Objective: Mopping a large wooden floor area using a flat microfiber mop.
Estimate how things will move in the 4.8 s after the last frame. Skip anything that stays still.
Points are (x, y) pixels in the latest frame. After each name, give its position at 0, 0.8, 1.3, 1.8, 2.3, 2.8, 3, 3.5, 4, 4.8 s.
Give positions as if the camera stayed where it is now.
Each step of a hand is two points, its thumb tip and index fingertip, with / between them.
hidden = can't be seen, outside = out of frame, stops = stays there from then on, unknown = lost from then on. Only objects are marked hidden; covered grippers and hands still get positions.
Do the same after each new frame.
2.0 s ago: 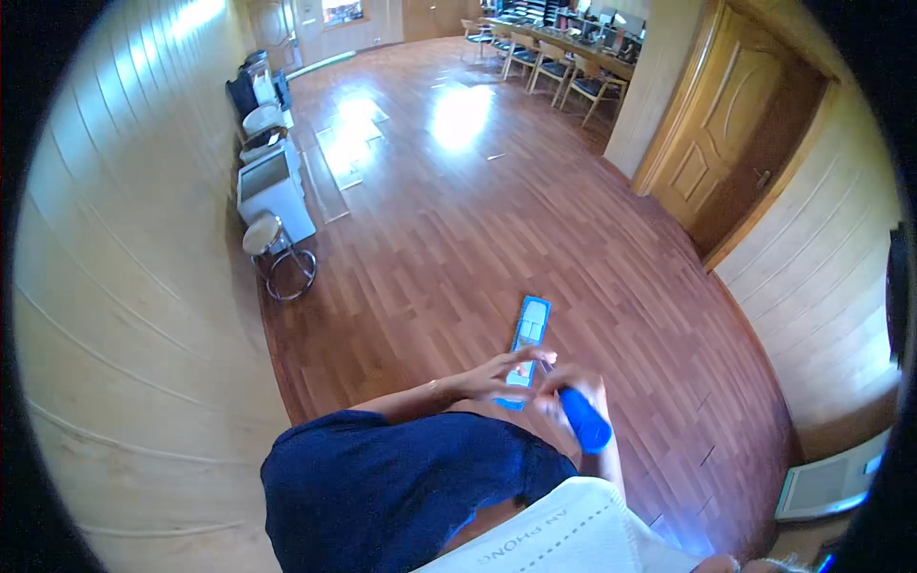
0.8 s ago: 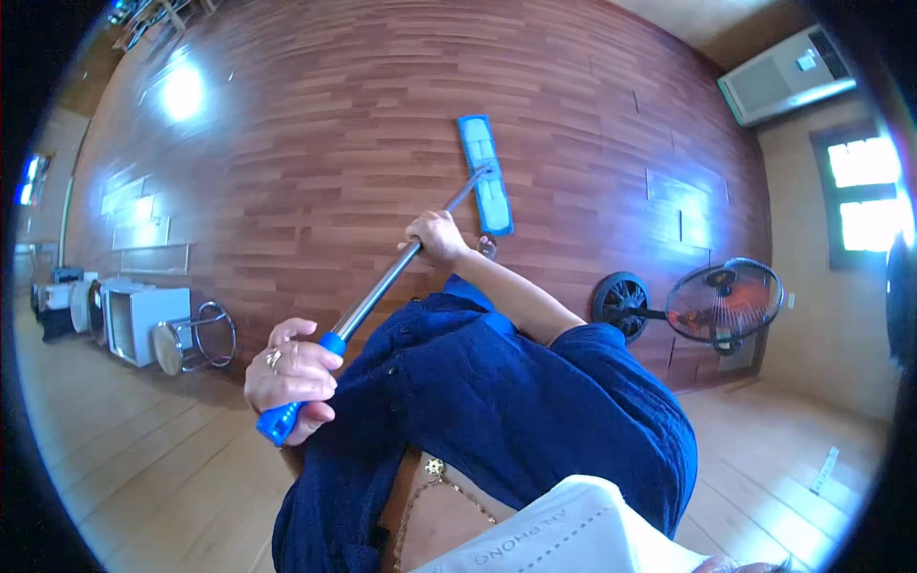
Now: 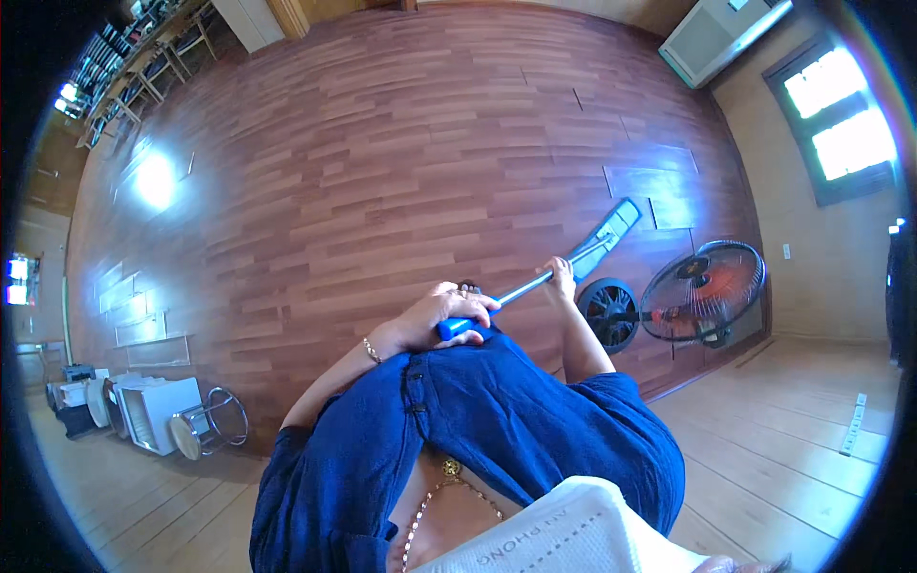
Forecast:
blue flat mop with metal handle: (542, 279) (484, 218) (362, 309) (355, 447) (366, 399) (420, 248) (455, 214) (512, 226) (476, 220) (339, 205)
left hand: (482, 345)/(483, 327) (469, 308)/(459, 291) (408, 433)/(380, 428) (461, 563)/(419, 569) (453, 548)/(413, 545) (444, 369)/(416, 357) (443, 318)/(426, 301) (454, 264)/(455, 249) (415, 262)/(411, 249) (351, 231)/(333, 240)
right hand: (536, 272)/(547, 268) (478, 219)/(483, 212) (367, 303)/(373, 290) (368, 430)/(368, 427) (380, 381)/(377, 382) (411, 249)/(419, 245) (448, 220)/(456, 216) (513, 226)/(524, 226) (488, 226)/(493, 221) (348, 225)/(351, 215)

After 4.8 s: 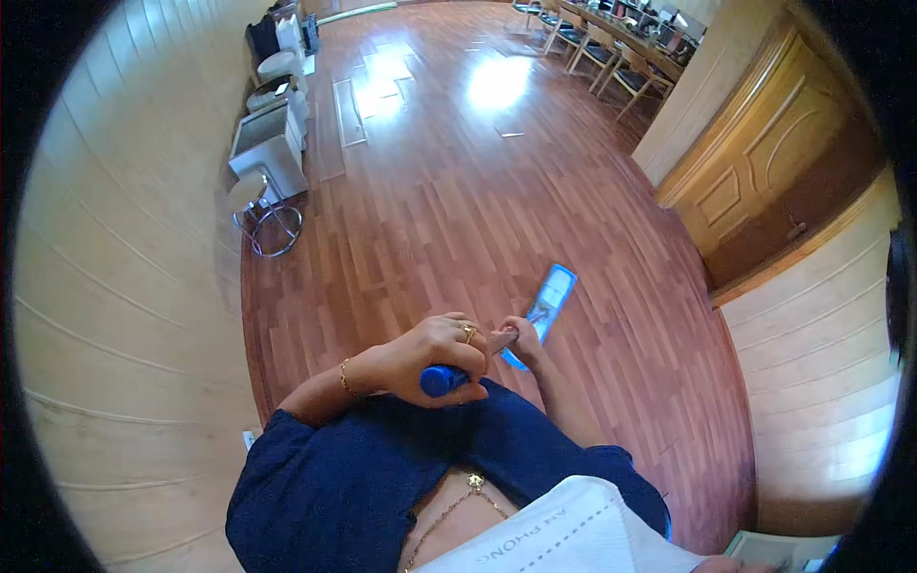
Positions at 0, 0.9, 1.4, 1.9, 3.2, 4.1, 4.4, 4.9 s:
blue flat mop with metal handle: (507, 337) (533, 337) (496, 371) (428, 379) (432, 398) (376, 342) (457, 349) (571, 408)
left hand: (480, 395)/(469, 381) (538, 356)/(532, 339) (502, 374)/(494, 368) (458, 376)/(442, 371) (455, 372)/(440, 381) (379, 337)/(379, 336) (462, 354)/(452, 350) (563, 426)/(561, 411)
right hand: (492, 333)/(501, 332) (556, 425)/(583, 380) (552, 505)/(567, 484) (599, 509)/(587, 453) (666, 476)/(634, 454) (436, 405)/(449, 399) (536, 439)/(554, 436) (640, 548)/(632, 538)

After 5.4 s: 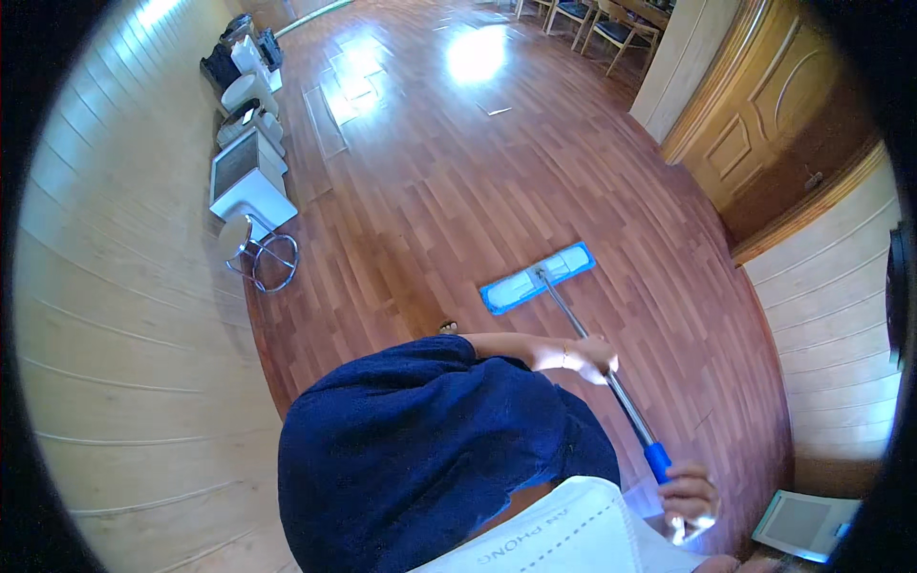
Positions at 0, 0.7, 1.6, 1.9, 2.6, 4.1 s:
blue flat mop with metal handle: (612, 381) (469, 269) (427, 260) (489, 252) (595, 316) (484, 111)
left hand: (601, 380)/(597, 373) (481, 276)/(466, 275) (444, 272)/(430, 274) (502, 268)/(491, 267) (592, 334)/(593, 325) (490, 134)/(483, 128)
right hand: (661, 520)/(667, 505) (520, 348)/(525, 342) (496, 295)/(503, 300) (541, 321)/(543, 321) (633, 425)/(633, 406) (497, 116)/(502, 117)

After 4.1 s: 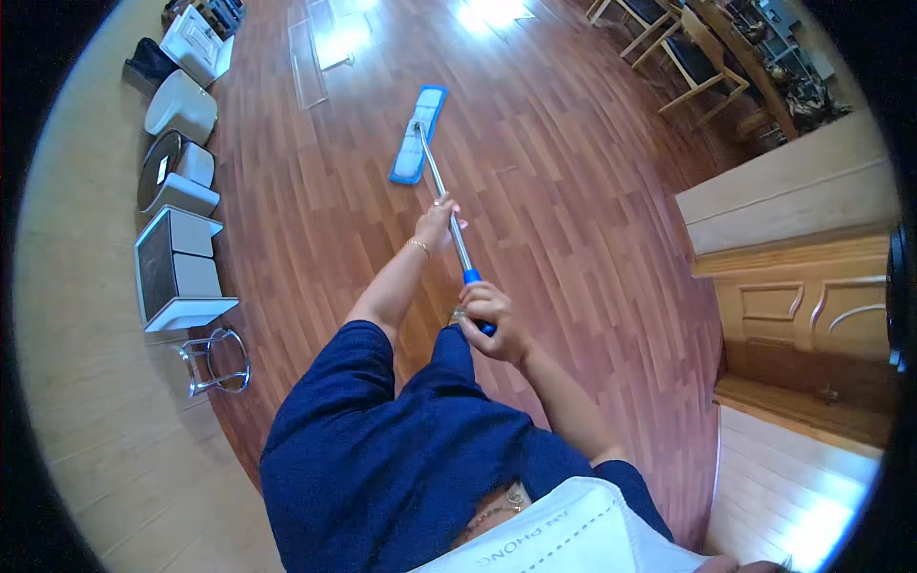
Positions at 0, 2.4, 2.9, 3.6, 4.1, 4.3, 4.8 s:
blue flat mop with metal handle: (454, 226) (383, 247) (520, 347) (596, 437) (461, 402) (408, 393) (371, 430)
left hand: (462, 225)/(454, 212) (387, 238)/(379, 244) (516, 327)/(505, 324) (585, 405)/(585, 399) (460, 352)/(459, 352) (421, 349)/(412, 349) (384, 381)/(377, 387)
right hand: (463, 323)/(472, 322) (454, 314)/(459, 313) (599, 467)/(601, 462) (623, 567)/(632, 544) (522, 530)/(515, 515) (467, 503)/(470, 497) (448, 521)/(454, 516)

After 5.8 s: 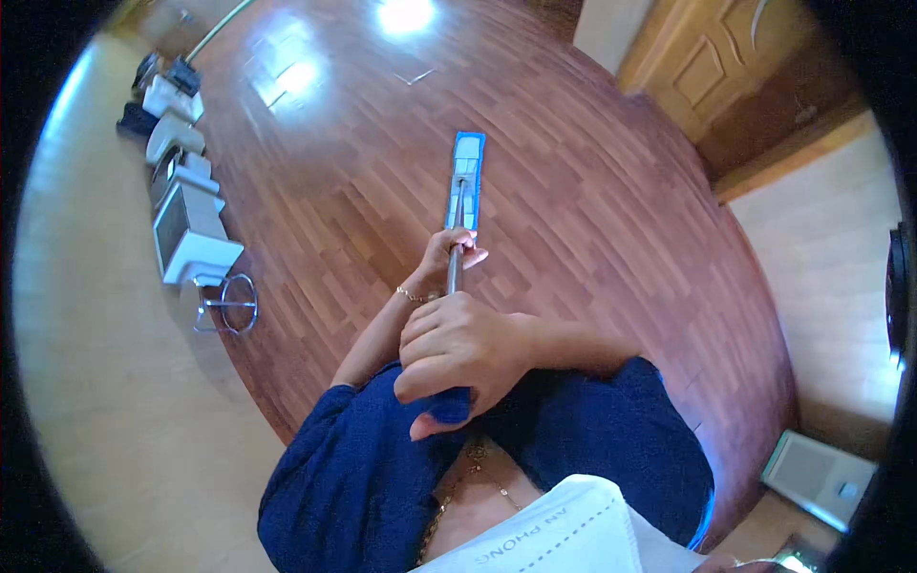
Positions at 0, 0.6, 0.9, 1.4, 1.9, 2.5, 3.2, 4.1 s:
blue flat mop with metal handle: (456, 256) (420, 262) (420, 261) (556, 286) (610, 358) (644, 376) (662, 329) (459, 283)
left hand: (481, 256)/(467, 253) (354, 452)/(317, 403) (302, 420)/(293, 393) (395, 335)/(414, 306) (573, 342)/(577, 344) (637, 422)/(623, 414) (677, 335)/(655, 328) (549, 416)/(527, 397)
right hand: (417, 428)/(416, 393) (402, 276)/(416, 265) (400, 269)/(416, 266) (523, 278)/(534, 286) (593, 336)/(595, 339) (618, 339)/(617, 334) (629, 319)/(634, 320) (439, 285)/(454, 275)

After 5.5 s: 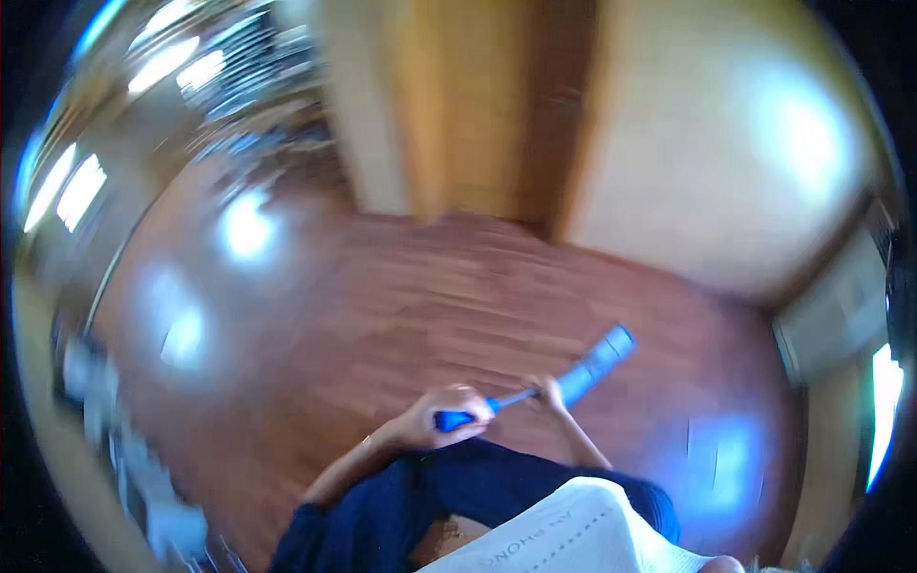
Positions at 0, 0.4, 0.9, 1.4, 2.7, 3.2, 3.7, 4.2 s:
blue flat mop with metal handle: (524, 395) (542, 383) (508, 390) (413, 416) (366, 441) (455, 368) (552, 368) (543, 413)
left hand: (484, 431)/(483, 425) (474, 433)/(479, 425) (443, 462)/(442, 454) (426, 507)/(410, 503) (436, 483)/(418, 486) (495, 427)/(486, 420) (547, 425)/(543, 418) (526, 450)/(520, 446)
right hand: (522, 393)/(525, 386) (529, 381)/(536, 382) (492, 379)/(502, 383) (404, 408)/(409, 402) (362, 435)/(365, 430) (445, 352)/(449, 351) (566, 364)/(569, 370) (546, 398)/(560, 399)

